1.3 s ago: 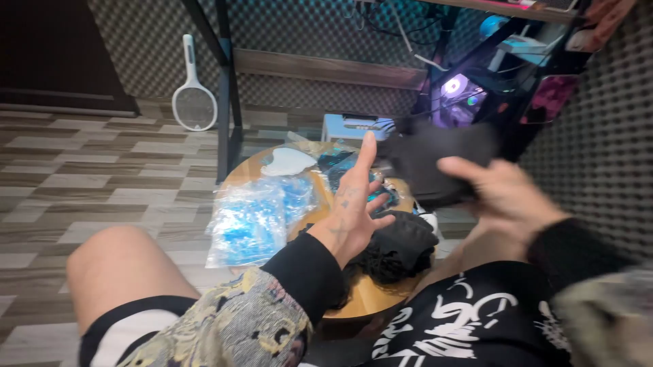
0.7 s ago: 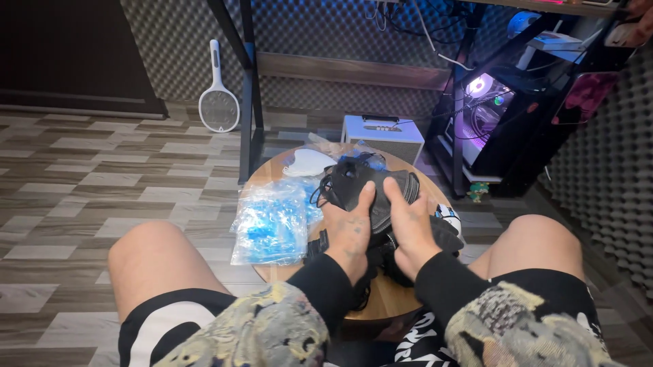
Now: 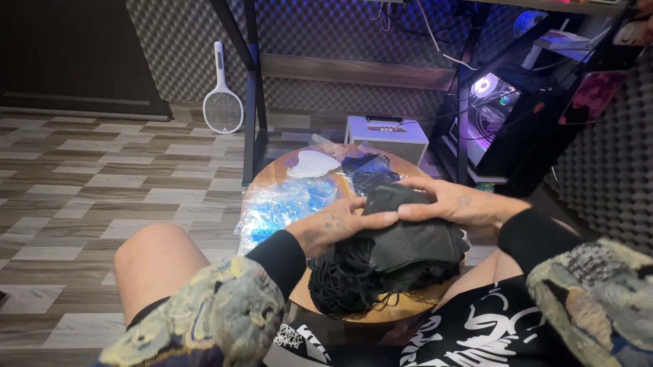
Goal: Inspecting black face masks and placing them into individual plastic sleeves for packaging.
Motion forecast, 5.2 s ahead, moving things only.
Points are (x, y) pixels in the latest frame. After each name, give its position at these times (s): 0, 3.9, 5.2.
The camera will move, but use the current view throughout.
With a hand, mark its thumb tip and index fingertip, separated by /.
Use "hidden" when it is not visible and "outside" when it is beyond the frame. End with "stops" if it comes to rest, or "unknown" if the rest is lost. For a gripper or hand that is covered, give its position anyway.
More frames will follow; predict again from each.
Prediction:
stack of black face masks: (410, 232) outside hidden
left hand: (407, 216)/(384, 204) (456, 171)/(429, 185) (408, 216)/(377, 206)
right hand: (384, 220)/(378, 198) outside/(632, 174) (439, 214)/(460, 218)

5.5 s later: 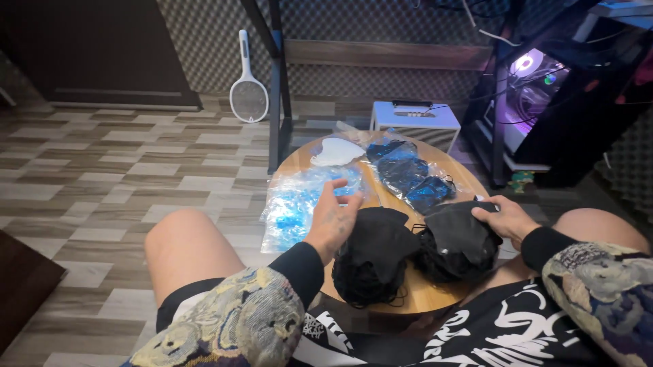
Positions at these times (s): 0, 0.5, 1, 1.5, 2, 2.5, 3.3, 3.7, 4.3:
pile of black face masks: (458, 241) (443, 239) stops
black face mask: (380, 240) (380, 240) (364, 235) (374, 230) (354, 220) (326, 223) (322, 199) hidden hidden
black face mask: hidden hidden hidden hidden hidden (379, 238) (395, 216) (352, 212) (357, 214)
left hand: (361, 194)/(346, 185) (333, 215)/(333, 213) (330, 220)/(335, 226) (336, 215)/(336, 221) (350, 204)/(353, 205) (322, 210)/(324, 209) (316, 193)/(320, 189) (326, 188)/(333, 188) (340, 192)/(342, 189)
right hand: (470, 211)/(481, 204) (480, 193)/(499, 184) (382, 246)/(395, 224) (403, 221)/(408, 220) (379, 200)/(374, 204) (397, 245)/(407, 226) (427, 209)/(423, 202) (385, 198)/(384, 192) (378, 193)/(377, 193)

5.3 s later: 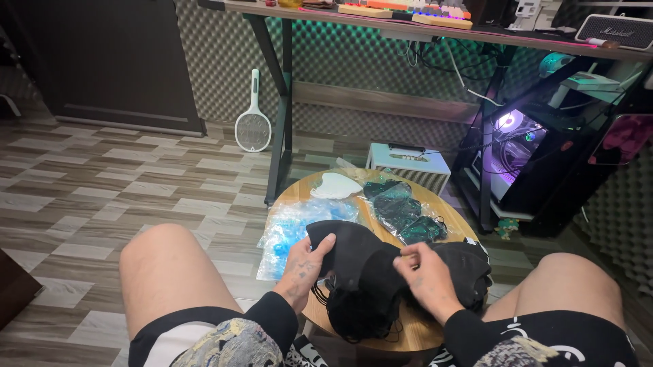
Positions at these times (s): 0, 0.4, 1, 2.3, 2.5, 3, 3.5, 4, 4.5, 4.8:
black face mask: (342, 250) (341, 249) (339, 247) (357, 256) (354, 254) (337, 245) (338, 245) (332, 238) (344, 246) (351, 251)
black face mask: (383, 273) (384, 271) (397, 246) hidden hidden hidden hidden hidden hidden hidden
black face mask: hidden hidden hidden hidden hidden (381, 269) (385, 268) (391, 272) (362, 258) (365, 258)
left hand: (333, 234)/(339, 239) (333, 236)/(339, 239) (330, 234)/(335, 236) (350, 238)/(356, 239) (346, 242)/(351, 241) (328, 237)/(332, 235) (330, 238)/(333, 236) (325, 233)/(328, 231) (355, 246)/(357, 241) (337, 217)/(365, 244)
right hand: (397, 259)/(402, 256) (401, 273)/(411, 269) (423, 240)/(419, 241) (380, 238)/(378, 242) (390, 232)/(381, 240) (393, 276)/(406, 265) (404, 263)/(407, 264) (415, 258)/(411, 262) (384, 247)/(384, 234) (381, 241)/(384, 244)

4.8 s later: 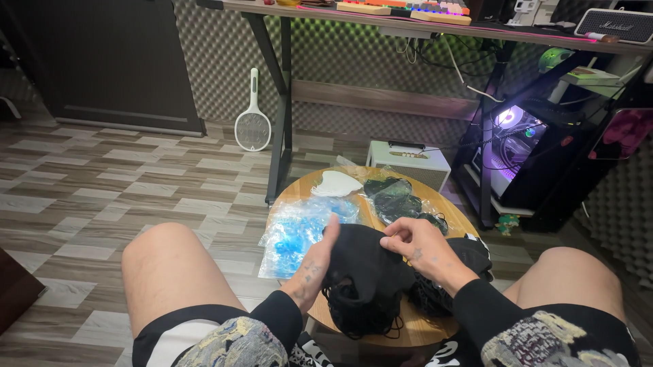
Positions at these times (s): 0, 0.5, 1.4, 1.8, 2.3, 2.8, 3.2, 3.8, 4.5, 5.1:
black face mask: (352, 250) (366, 259) (364, 258) (342, 245) (343, 245) (332, 239) (326, 229) (345, 241) (368, 255) (361, 252)
black face mask: hidden hidden hidden (379, 271) (384, 269) (397, 251) (366, 257) (367, 255) hidden hidden
left hand: (337, 216)/(366, 242) (335, 220)/(353, 224) (355, 238)/(369, 245) (330, 233)/(337, 238) (332, 233)/(338, 240) (324, 226)/(324, 235) (344, 230)/(344, 239) (339, 228)/(364, 235) (335, 222)/(346, 214) (359, 243)/(363, 241)
right hand: (382, 240)/(384, 242) (384, 233)/(374, 238) (380, 225)/(371, 235) (390, 258)/(397, 252) (397, 261)/(408, 266) (421, 236)/(418, 231) (379, 230)/(372, 231) (379, 226)/(381, 229) (386, 229)/(372, 235) (377, 226)/(369, 223)

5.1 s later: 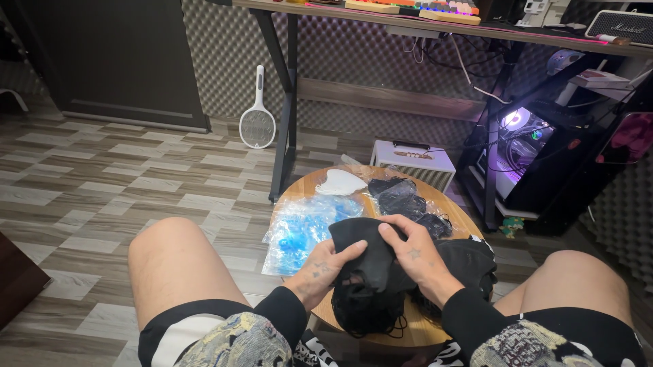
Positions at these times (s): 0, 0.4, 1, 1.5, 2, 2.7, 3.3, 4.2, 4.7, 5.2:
black face mask: (365, 250) (342, 233) (342, 234) (324, 230) hidden hidden (373, 256) (341, 232) (342, 233) (331, 228)
black face mask: hidden (379, 266) (391, 262) (399, 257) (369, 253) (372, 253) hidden hidden hidden hidden
left hand: (364, 241)/(367, 239) (337, 228)/(339, 228) (335, 230)/(339, 227) (322, 224)/(316, 231) (371, 235)/(371, 240) (363, 224)/(370, 230) (345, 218)/(355, 222) (332, 225)/(336, 229) (333, 226)/(338, 230) (327, 220)/(327, 229)
right hand: (383, 224)/(374, 222) (389, 268)/(401, 254) (411, 255)/(412, 257) (413, 238)/(410, 234) (381, 229)/(382, 223) (377, 225)/(378, 229) (390, 227)/(378, 238) (396, 269)/(407, 260) (408, 261)/(418, 269) (415, 249)/(408, 252)

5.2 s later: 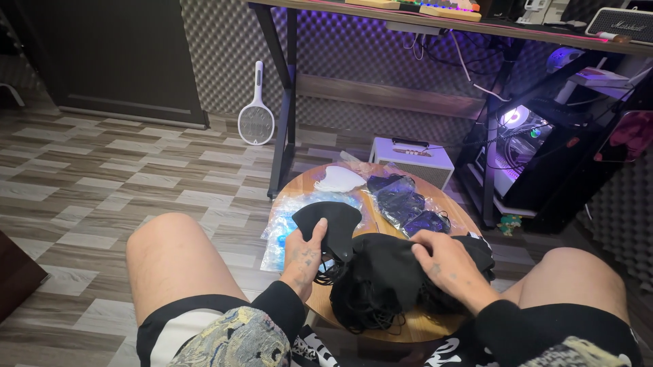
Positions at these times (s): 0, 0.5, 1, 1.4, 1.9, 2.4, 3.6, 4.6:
black face mask: (330, 224) (336, 227) (347, 235) (357, 242) (370, 251) (357, 241) (346, 231) hidden
black face mask: (391, 267) (378, 279) (368, 250) (367, 250) hidden hidden hidden hidden
black face mask: hidden hidden hidden hidden hidden hidden (404, 269) (365, 250)
left hand: (326, 216)/(326, 226) (339, 220)/(335, 228) (368, 227)/(368, 233) (355, 226)/(368, 227) (338, 214)/(356, 214) (346, 224)/(347, 229) (337, 219)/(333, 221) (354, 224)/(358, 235)
right hand: (414, 246)/(407, 249) (382, 245)/(377, 256) (382, 228)/(383, 220) (384, 221)/(380, 229) (391, 225)/(374, 227) (396, 228)/(390, 229) (423, 244)/(413, 239) (373, 220)/(368, 216)

